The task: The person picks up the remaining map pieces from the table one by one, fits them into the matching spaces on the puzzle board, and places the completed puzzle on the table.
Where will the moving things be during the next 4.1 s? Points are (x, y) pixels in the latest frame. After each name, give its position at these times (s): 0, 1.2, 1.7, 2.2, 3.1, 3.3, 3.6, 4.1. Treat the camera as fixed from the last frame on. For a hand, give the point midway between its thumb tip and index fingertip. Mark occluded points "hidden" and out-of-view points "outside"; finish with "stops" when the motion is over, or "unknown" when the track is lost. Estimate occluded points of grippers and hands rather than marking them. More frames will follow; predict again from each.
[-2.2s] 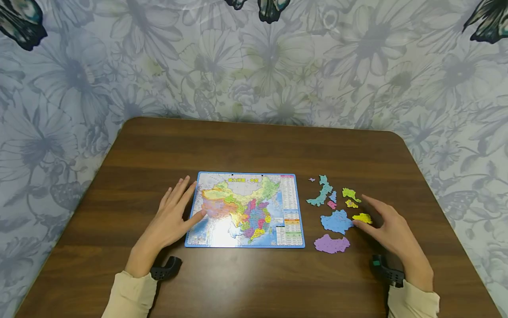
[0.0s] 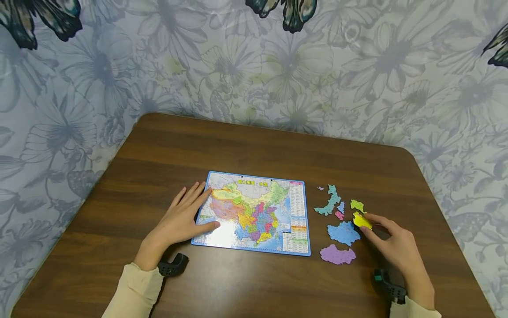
large bright yellow map piece: (362, 221) (348, 218) (340, 216) (333, 215) (318, 212) (314, 210) (308, 209) (298, 207)
right hand: (365, 225) (351, 222) (342, 221) (332, 220) (317, 216) (312, 215) (307, 214) (298, 212)

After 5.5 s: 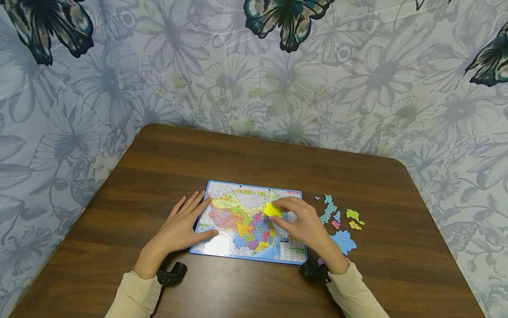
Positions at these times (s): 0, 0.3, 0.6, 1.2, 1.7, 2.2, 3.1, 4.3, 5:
large bright yellow map piece: (272, 210) (269, 209) (265, 210) (254, 210) (246, 212) (241, 214) (237, 216) stops
right hand: (271, 215) (266, 214) (262, 214) (251, 214) (244, 215) (238, 219) stops

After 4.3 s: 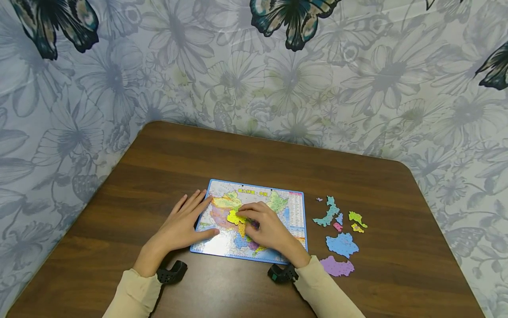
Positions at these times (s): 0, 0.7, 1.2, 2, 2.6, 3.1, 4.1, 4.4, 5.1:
right hand: (241, 222) (238, 221) (238, 220) (238, 222) (238, 223) (238, 223) (262, 217) (273, 211) (296, 201)

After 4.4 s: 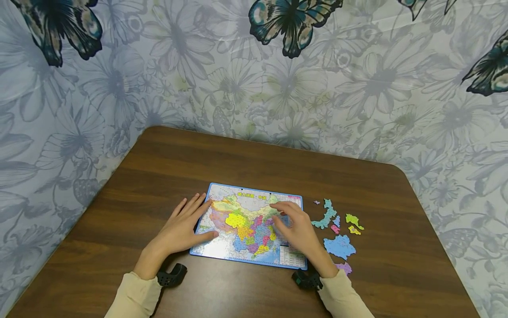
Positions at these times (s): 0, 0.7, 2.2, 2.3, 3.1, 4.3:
right hand: (272, 213) (294, 203) (316, 204) (316, 204) stops

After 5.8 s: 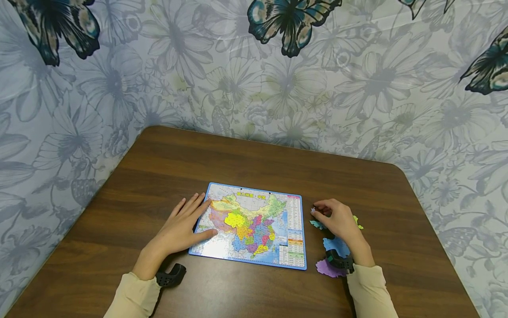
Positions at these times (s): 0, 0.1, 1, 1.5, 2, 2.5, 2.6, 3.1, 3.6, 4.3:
tiny pale lavender map piece: (313, 208) (313, 208) (310, 207) (301, 207) (291, 208) (281, 210) (278, 211) (269, 212) (261, 213) (254, 216)
right hand: (314, 210) (314, 210) (311, 210) (301, 210) (291, 213) (280, 214) (278, 215) (269, 215) (260, 217) (252, 220)

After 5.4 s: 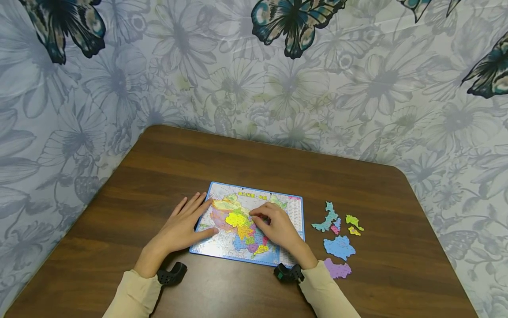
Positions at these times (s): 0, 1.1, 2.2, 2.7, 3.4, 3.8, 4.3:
right hand: (250, 219) (250, 219) (250, 220) (250, 220) (254, 221) (260, 223) (272, 223)

